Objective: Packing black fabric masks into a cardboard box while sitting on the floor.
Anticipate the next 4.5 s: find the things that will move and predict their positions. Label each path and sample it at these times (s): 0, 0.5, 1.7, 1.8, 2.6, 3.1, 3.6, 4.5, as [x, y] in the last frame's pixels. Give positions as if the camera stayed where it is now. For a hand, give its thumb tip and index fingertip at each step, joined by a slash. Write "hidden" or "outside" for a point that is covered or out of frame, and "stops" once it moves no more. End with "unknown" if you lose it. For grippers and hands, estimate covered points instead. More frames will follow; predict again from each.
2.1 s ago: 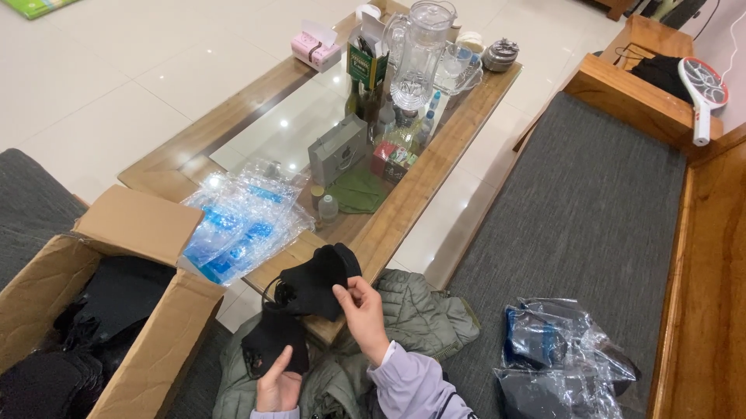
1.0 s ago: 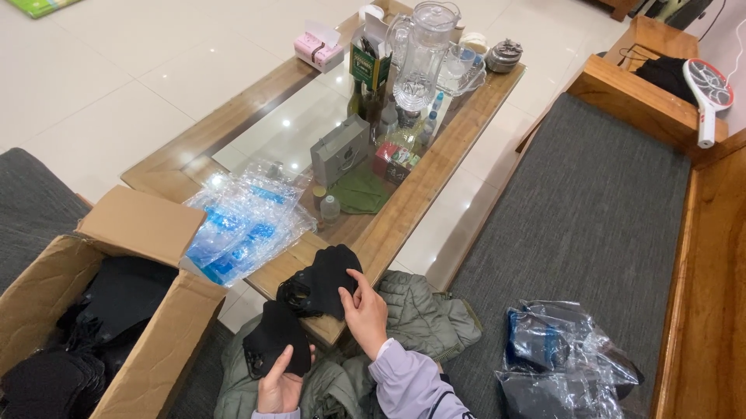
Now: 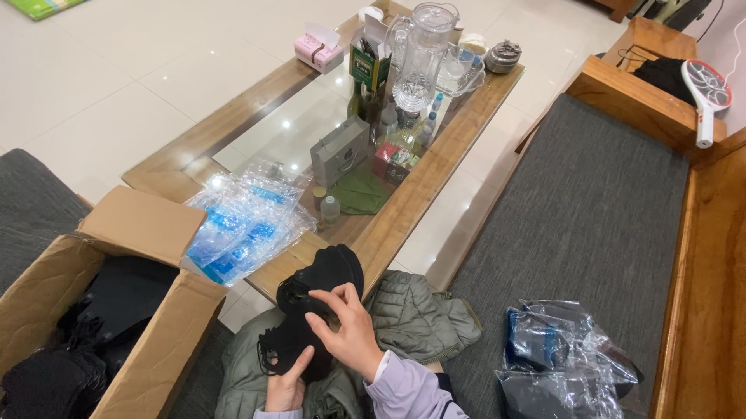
small bunch of black fabric masks: [291, 346] [291, 346] [281, 340] [283, 341] [282, 327] [295, 324] stops
left hand: [310, 356]/[299, 332] [313, 355]/[304, 336] [304, 351]/[297, 329] [303, 350]/[296, 329] [300, 343]/[289, 358] [308, 340]/[314, 334] [312, 339]/[314, 327] [313, 337]/[306, 321]
right hand: [312, 319]/[313, 295] [311, 326]/[305, 315] [325, 315]/[321, 308] [332, 305]/[331, 294] [355, 284]/[358, 276] [354, 286]/[360, 263] [353, 286]/[352, 267] [309, 310]/[311, 289]

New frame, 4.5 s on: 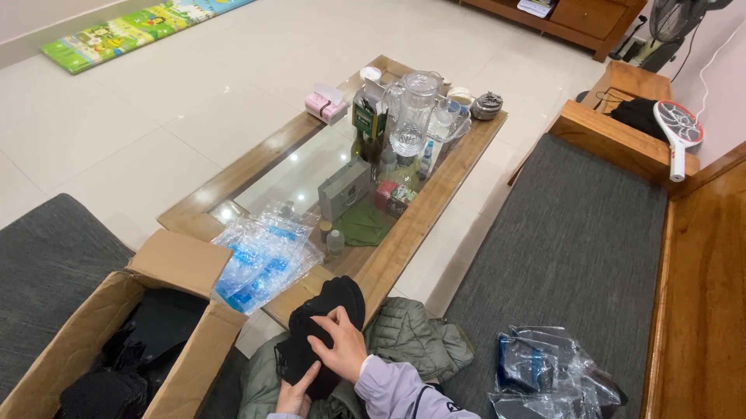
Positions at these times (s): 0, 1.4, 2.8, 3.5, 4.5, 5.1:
small bunch of black fabric masks: [298, 358] [283, 352] [290, 353] [288, 352] [288, 353] [281, 356]
left hand: [316, 366]/[310, 351] [296, 365]/[299, 351] [306, 366]/[315, 360] [305, 367]/[310, 367] [309, 369]/[309, 355] [299, 367]/[308, 355]
right hand: [313, 340]/[315, 322] [347, 315]/[347, 313] [330, 334]/[328, 321] [315, 361]/[311, 336] [318, 364]/[317, 353] [343, 324]/[350, 313]

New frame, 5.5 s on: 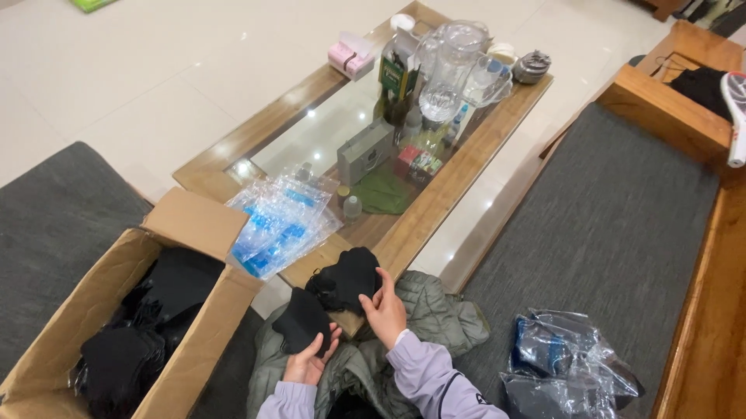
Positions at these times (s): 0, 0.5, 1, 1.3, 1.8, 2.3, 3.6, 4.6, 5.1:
right hand: [365, 299]/[380, 268] [364, 301]/[366, 275] [366, 301]/[367, 275] [365, 300]/[370, 274] [341, 330]/[342, 325] [338, 338]/[337, 328] [374, 294]/[377, 288] [363, 302]/[367, 278] [365, 302]/[368, 278]

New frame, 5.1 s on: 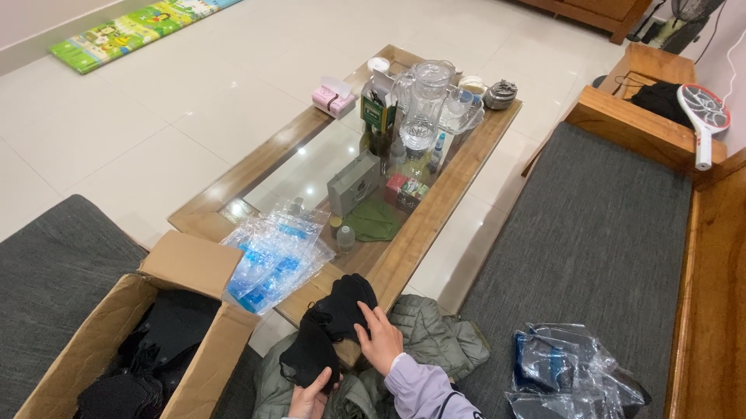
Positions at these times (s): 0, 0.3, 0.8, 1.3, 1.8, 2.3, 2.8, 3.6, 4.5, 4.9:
small bunch of black fabric masks: [309, 355] [305, 353] [309, 352] [306, 350] [302, 358] [294, 359] [298, 358] [306, 358] [308, 354] [305, 365]
left hand: [328, 369]/[328, 361] [324, 365]/[323, 356] [327, 366]/[327, 355] [325, 360]/[326, 353] [323, 369]/[324, 356] [313, 364]/[324, 363] [317, 365]/[325, 364] [324, 367]/[322, 357] stops
right hand: [359, 328]/[360, 303] [344, 338]/[345, 322] [339, 353]/[339, 345] [335, 368]/[334, 357] [345, 342]/[344, 334] [364, 325]/[362, 328] [358, 328]/[361, 309] [358, 326]/[352, 309] [346, 343]/[342, 337] [337, 359]/[331, 354]

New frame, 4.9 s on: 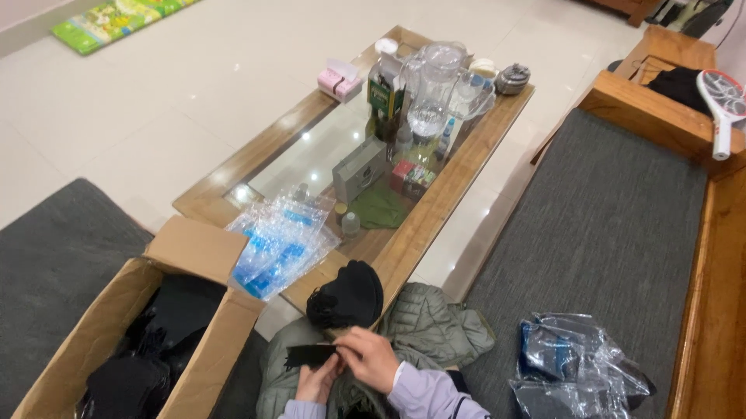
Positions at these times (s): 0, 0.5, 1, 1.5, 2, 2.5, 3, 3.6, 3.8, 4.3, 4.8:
left hand: [332, 356]/[333, 360] [336, 359]/[333, 341] [335, 358]/[335, 343] [322, 299]/[312, 289] [350, 313]/[332, 275] [341, 313]/[342, 276] [346, 320]/[344, 285] [341, 318]/[348, 288] [341, 316]/[349, 290] [338, 317]/[349, 283] [346, 325]/[345, 284]
right hand: [343, 350]/[338, 346] [372, 308]/[373, 306] [362, 308]/[387, 278] [359, 311]/[372, 294] [360, 316]/[366, 280] [359, 311]/[361, 286] [365, 316]/[363, 284] [365, 316]/[358, 288] [366, 314]/[360, 288] [363, 317]/[360, 292] [360, 317]/[360, 295]

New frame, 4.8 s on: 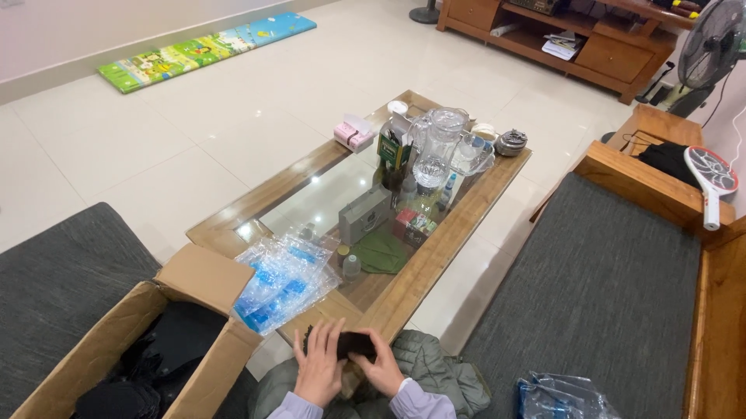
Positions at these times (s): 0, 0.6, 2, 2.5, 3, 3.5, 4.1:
thick stack of black fabric masks: [352, 345] [340, 357] [384, 338] [396, 333] [372, 346] [373, 352] [370, 361]
clear plastic bag with blue print: hidden hidden [282, 276] [320, 329] [322, 327] [333, 325] [340, 334]
left hand: [338, 364]/[341, 320] [324, 347]/[322, 329] [277, 303]/[276, 286] [320, 378]/[323, 375] [343, 347]/[342, 346] [350, 357]/[348, 351] [346, 356]/[344, 336]
right hand: [353, 357]/[354, 333] [345, 356]/[344, 340] [391, 339]/[387, 330] [403, 333]/[402, 326] [374, 349]/[375, 335] [370, 348]/[372, 337] [371, 345]/[366, 348]

